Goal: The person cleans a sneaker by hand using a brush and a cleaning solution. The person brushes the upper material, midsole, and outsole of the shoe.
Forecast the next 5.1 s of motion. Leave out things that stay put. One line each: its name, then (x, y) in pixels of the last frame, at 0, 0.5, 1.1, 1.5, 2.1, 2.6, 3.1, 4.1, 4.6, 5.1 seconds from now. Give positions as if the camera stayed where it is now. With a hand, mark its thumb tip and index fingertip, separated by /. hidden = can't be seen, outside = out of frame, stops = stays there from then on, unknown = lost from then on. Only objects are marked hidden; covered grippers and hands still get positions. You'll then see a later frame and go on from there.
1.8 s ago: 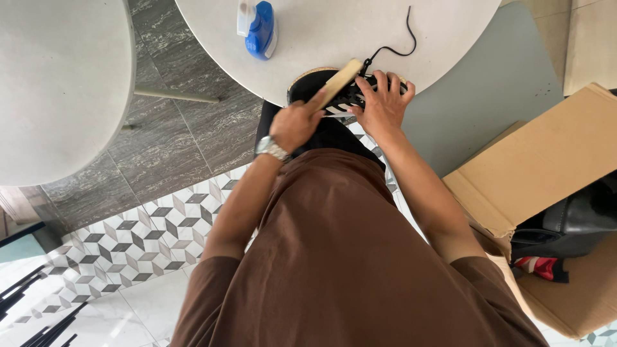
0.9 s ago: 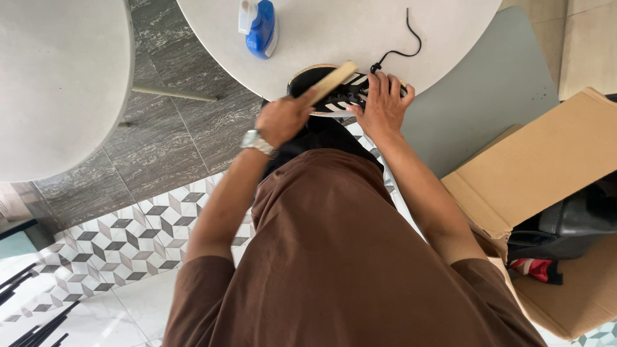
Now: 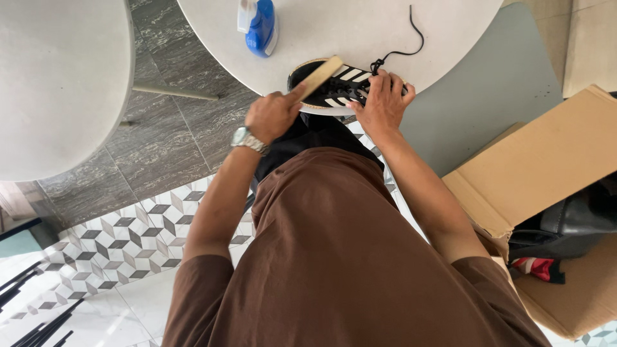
black sneaker with white stripes: (347, 86) (347, 85) (345, 80) (344, 78) (340, 78) (341, 76) (342, 77) (345, 74) (343, 74) (348, 69)
wooden shoe brush: (309, 85) (288, 86) (301, 86) (317, 97) (313, 91) (306, 96) (312, 96) (310, 54) (308, 92) (322, 39)
left hand: (300, 105)/(303, 84) (278, 107)/(280, 82) (293, 115)/(292, 92) (309, 131)/(308, 104) (304, 120)/(299, 92) (301, 126)/(303, 100) (306, 127)/(305, 99) (307, 91)/(302, 60) (303, 123)/(299, 97) (317, 73)/(313, 40)
right hand: (350, 105)/(371, 79) (350, 105)/(375, 65) (346, 101)/(369, 64) (347, 98)/(362, 69) (339, 101)/(360, 76) (335, 107)/(362, 75) (337, 108)/(361, 77) (340, 103)/(364, 75) (338, 99)/(359, 73) (338, 97)/(358, 74)

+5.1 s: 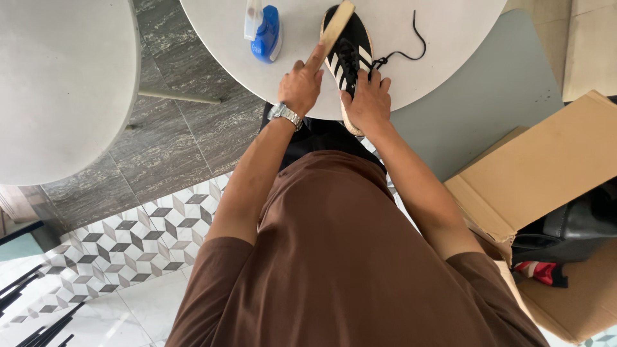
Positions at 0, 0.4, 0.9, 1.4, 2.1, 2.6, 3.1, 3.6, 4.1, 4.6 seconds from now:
black sneaker with white stripes: (352, 69) (344, 71) (341, 72) (344, 74) (339, 72) (342, 80) (341, 78) (345, 66) stops
wooden shoe brush: (327, 40) (309, 82) (308, 83) (308, 86) (308, 82) (310, 82) (309, 83) (308, 78) (315, 71) (321, 78)
left hand: (321, 73)/(318, 41) (306, 113)/(302, 87) (304, 115)/(298, 88) (305, 116)/(299, 89) (307, 115)/(299, 87) (307, 112)/(301, 84) (307, 114)/(299, 86) (307, 112)/(298, 84) (311, 105)/(310, 76) (316, 110)/(314, 78)
right hand: (342, 96)/(362, 74) (343, 94)/(360, 64) (366, 91)/(362, 84) (359, 98)/(359, 103) (361, 78)/(352, 77) (365, 89)/(360, 87) (365, 76)/(355, 74) (380, 77)/(372, 76) (354, 82)/(351, 68) (358, 77)/(369, 57)

